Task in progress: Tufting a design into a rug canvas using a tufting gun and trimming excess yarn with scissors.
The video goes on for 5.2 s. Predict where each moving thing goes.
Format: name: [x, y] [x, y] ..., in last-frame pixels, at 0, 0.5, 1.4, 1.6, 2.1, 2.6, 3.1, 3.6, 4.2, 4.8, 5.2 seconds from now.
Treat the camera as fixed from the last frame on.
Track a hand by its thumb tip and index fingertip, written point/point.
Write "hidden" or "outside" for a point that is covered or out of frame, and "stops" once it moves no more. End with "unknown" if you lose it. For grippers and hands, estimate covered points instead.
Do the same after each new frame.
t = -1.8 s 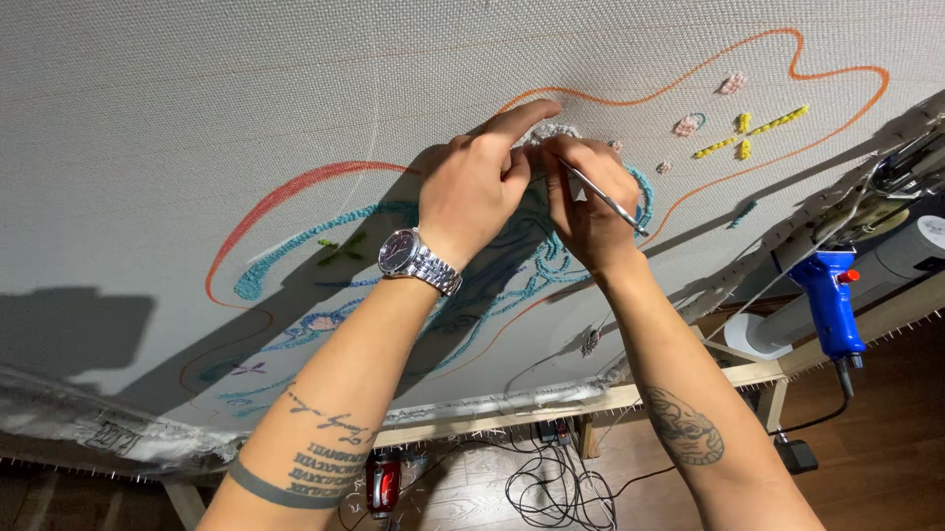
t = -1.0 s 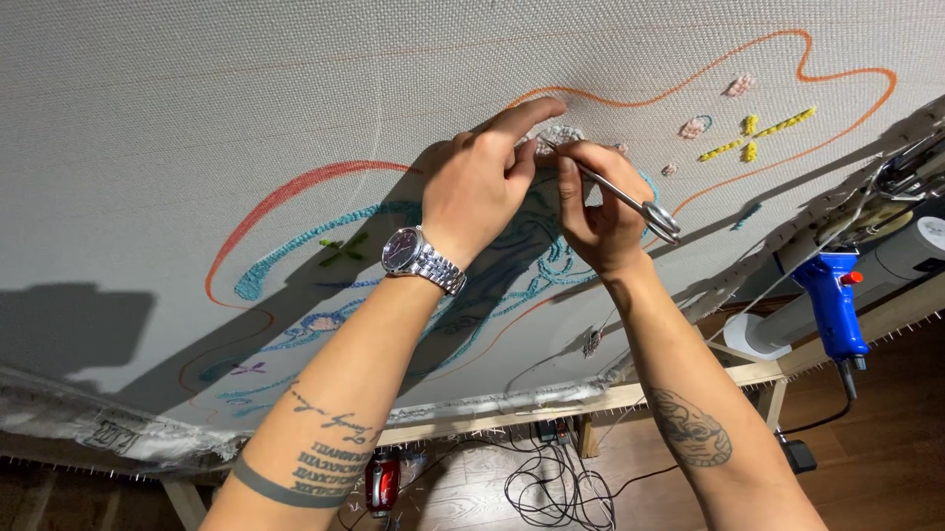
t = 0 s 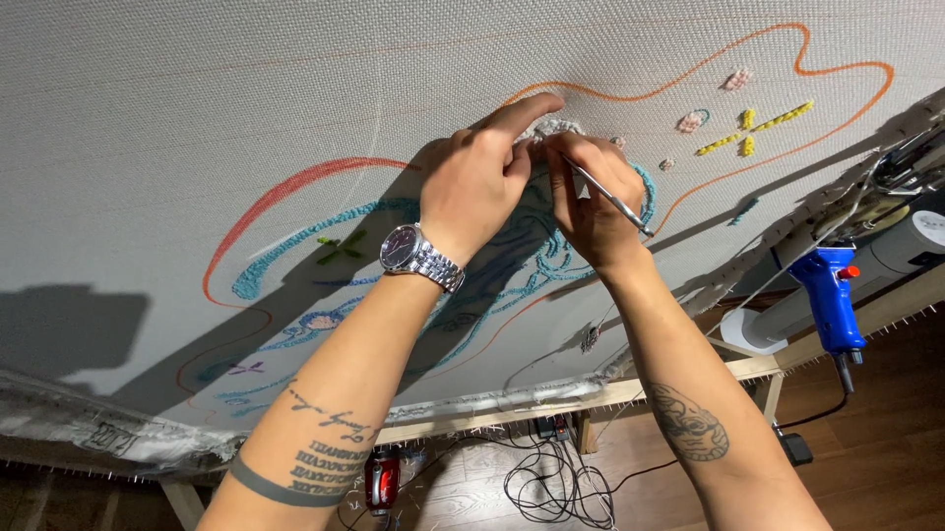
left hand: [524, 151]/[555, 94] [528, 148]/[556, 95] [534, 160]/[564, 98] [533, 154]/[564, 95] [531, 159]/[560, 95] [537, 155]/[562, 98] [543, 133]/[562, 100] stops

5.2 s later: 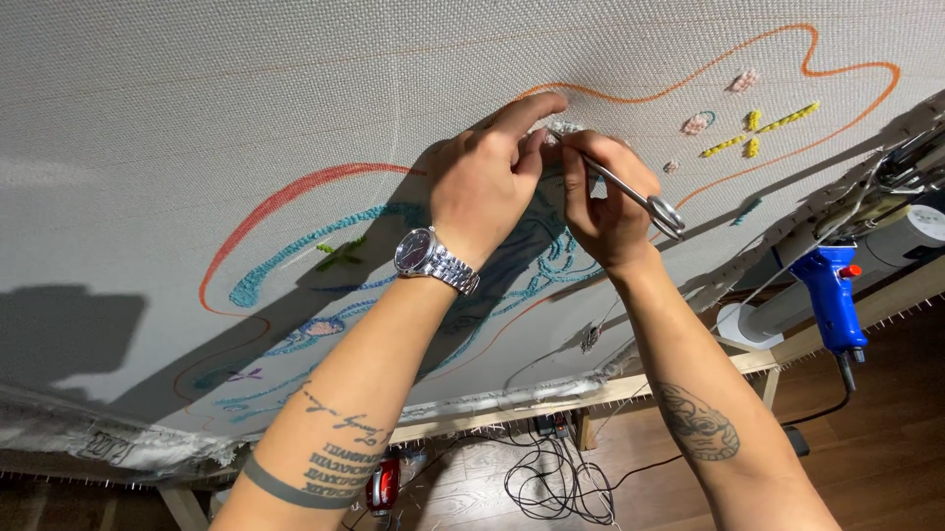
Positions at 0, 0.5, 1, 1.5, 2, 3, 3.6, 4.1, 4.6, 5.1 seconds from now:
metal scissors: [625, 189] [624, 184] [624, 183] [629, 183] [630, 182] [692, 198] [661, 259] [556, 308] [448, 473] [439, 490]
left hand: [545, 135]/[558, 101] [542, 135]/[558, 98] [539, 141]/[560, 97] [548, 137]/[562, 100] [554, 125]/[562, 100] [536, 134]/[563, 98] [545, 218]/[550, 145] [432, 347]/[437, 323] [329, 409]/[437, 349] [319, 443]/[411, 389]
right hand: [567, 149]/[572, 139] [566, 147]/[569, 135] [566, 146]/[569, 134] [568, 146]/[575, 134] [571, 144]/[574, 131] [627, 166]/[626, 155] [616, 251]/[597, 254] [553, 344]/[544, 346] [495, 508]/[482, 524] [470, 524]/outside

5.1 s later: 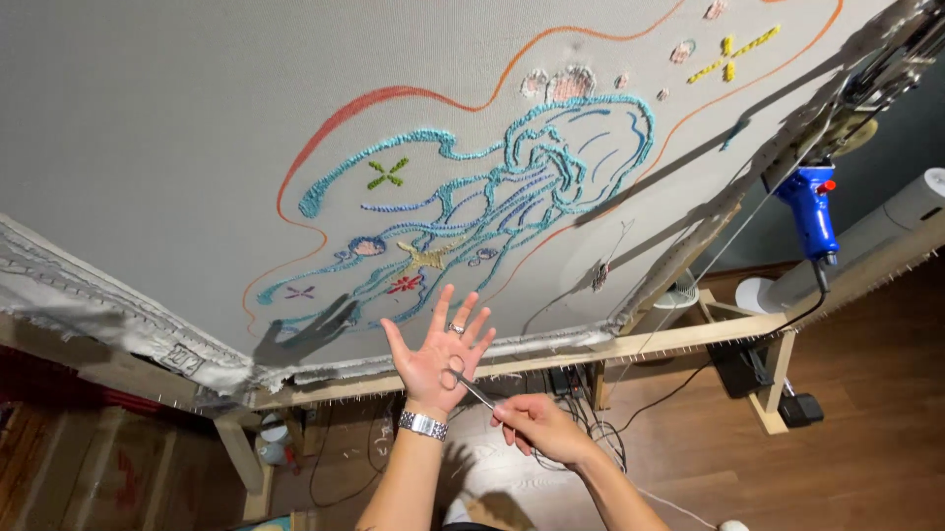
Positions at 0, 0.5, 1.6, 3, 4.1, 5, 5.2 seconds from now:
metal scissors: [472, 389] [476, 432] [536, 351] [532, 357] hidden hidden hidden
blue and silver tufting gun: [842, 125] [842, 125] [842, 125] [842, 125] [842, 125] outside outside
left hand: [379, 320]/[452, 287] [397, 388]/[442, 368] [492, 485]/[486, 488] [527, 430]/[524, 431] [644, 347]/[639, 342] outside outside
right hand: [500, 411]/[498, 430] [505, 432]/[503, 446] [545, 349]/[561, 343] [584, 342]/[583, 346] [841, 378]/[850, 369] [856, 279]/[850, 291] [901, 283]/[896, 294]

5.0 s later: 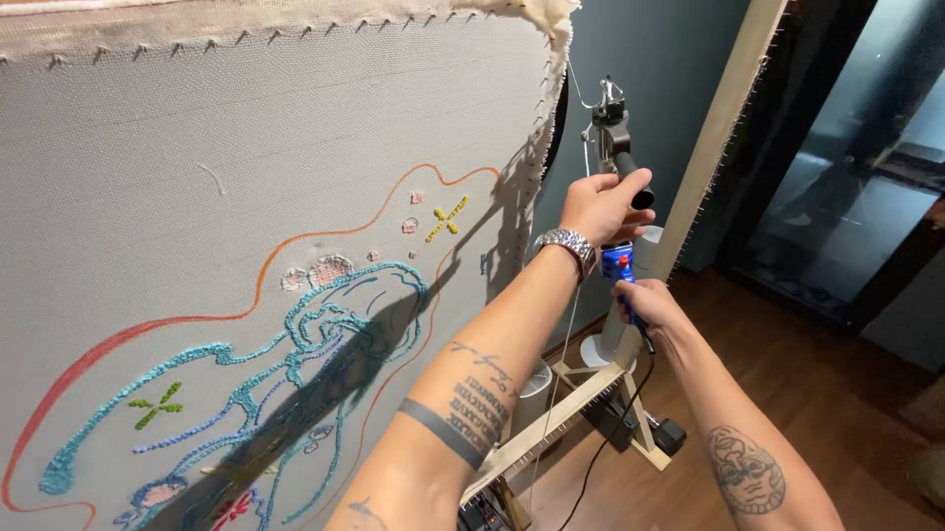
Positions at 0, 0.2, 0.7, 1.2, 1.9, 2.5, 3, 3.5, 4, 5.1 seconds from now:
blue and silver tufting gun: [616, 199] [637, 194] [639, 210] [689, 229] [572, 402] [592, 415] [612, 402] [608, 394] [612, 395] [589, 344]
left hand: [646, 170]/[640, 191] [645, 172]/[644, 187] [626, 123]/[624, 150] [581, 265]/[580, 261] [498, 410]/[503, 430] [501, 415]/[500, 433] [530, 418]/[522, 405] [525, 410]/[535, 402] [524, 411]/[528, 392] [511, 359]/[510, 343]
right hand: [614, 288]/[616, 298] [637, 278]/[638, 287] [652, 290]/[652, 296] [673, 326]/[693, 310] [631, 455]/[636, 407] [633, 484]/[634, 463] [654, 463]/[639, 451] [648, 459]/[638, 453] [656, 460]/[650, 459] [632, 419]/[623, 407]

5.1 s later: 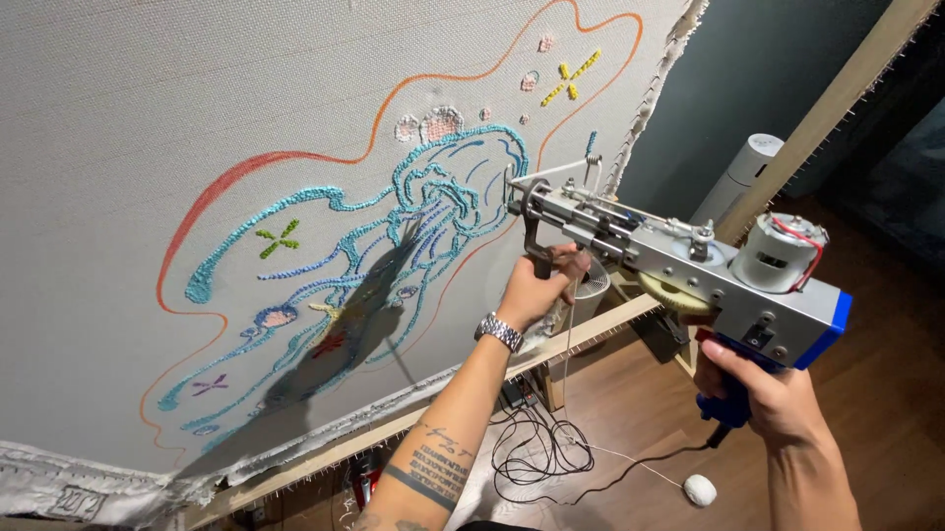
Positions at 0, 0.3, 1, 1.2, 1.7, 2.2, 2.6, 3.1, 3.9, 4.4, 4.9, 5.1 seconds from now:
blue and silver tufting gun: [679, 263] [661, 218] [651, 200] [646, 194] [640, 210] [669, 220] [664, 211] [630, 202] [585, 201] [589, 200] [638, 206] [669, 214]
left hand: [581, 265]/[580, 248] [575, 209]/[573, 209] [567, 200]/[569, 198] [564, 199]/[567, 196] [564, 208]/[562, 201] [572, 214]/[566, 203] [570, 211]/[565, 203] [554, 198]/[549, 195] [538, 193]/[530, 201] [538, 189]/[534, 190] [564, 208]/[574, 205] [580, 217]/[589, 216]
right hand: [711, 348]/[701, 335] [682, 301]/[672, 277] [669, 283]/[658, 261] [659, 280]/[651, 262] [656, 295]/[659, 292] [688, 302]/[679, 285] [679, 295]/[663, 271] [641, 291]/[643, 283] [591, 288]/[588, 278] [597, 285]/[595, 280] [658, 299]/[661, 288] [686, 314]/[688, 302]

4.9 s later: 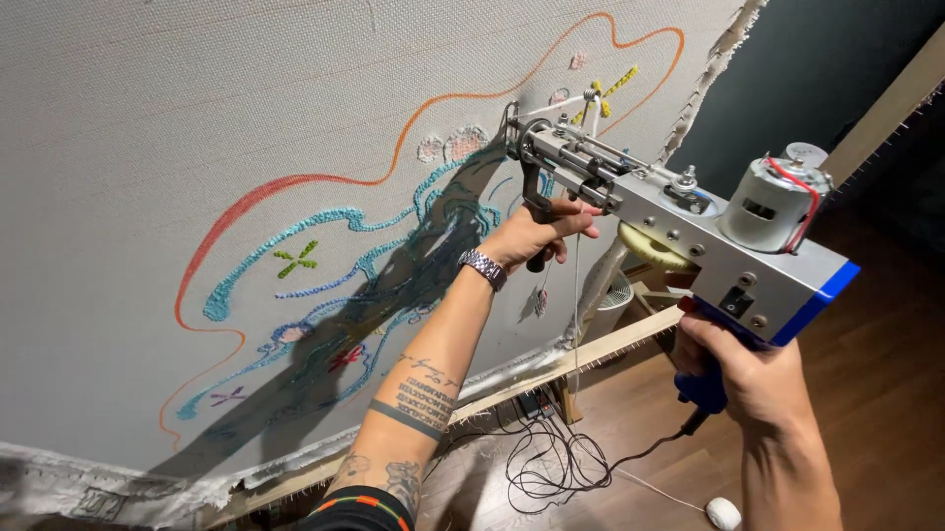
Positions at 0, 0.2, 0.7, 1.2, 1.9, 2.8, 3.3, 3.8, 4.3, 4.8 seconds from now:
blue and silver tufting gun: [667, 220] [701, 230] [735, 237] [767, 255] [772, 268] [725, 271] [703, 250] [685, 236] [684, 232] [639, 208]
left hand: [587, 218]/[597, 214] [604, 229]/[612, 227] [612, 214]/[616, 214] [517, 155]/[539, 171] [506, 113]/[502, 105] [508, 140]/[504, 95] [586, 251]/[586, 223] [601, 234]/[595, 226] [603, 232]/[598, 227] [593, 211]/[586, 212]
right hand: [687, 321]/[690, 309] [718, 339]/[720, 325] [737, 348]/[717, 307] [768, 359]/[747, 324] [773, 368]/[767, 365] [735, 377]/[721, 346] [727, 361]/[716, 343] [708, 342]/[695, 320] [706, 336]/[701, 324] [671, 313]/[674, 294]

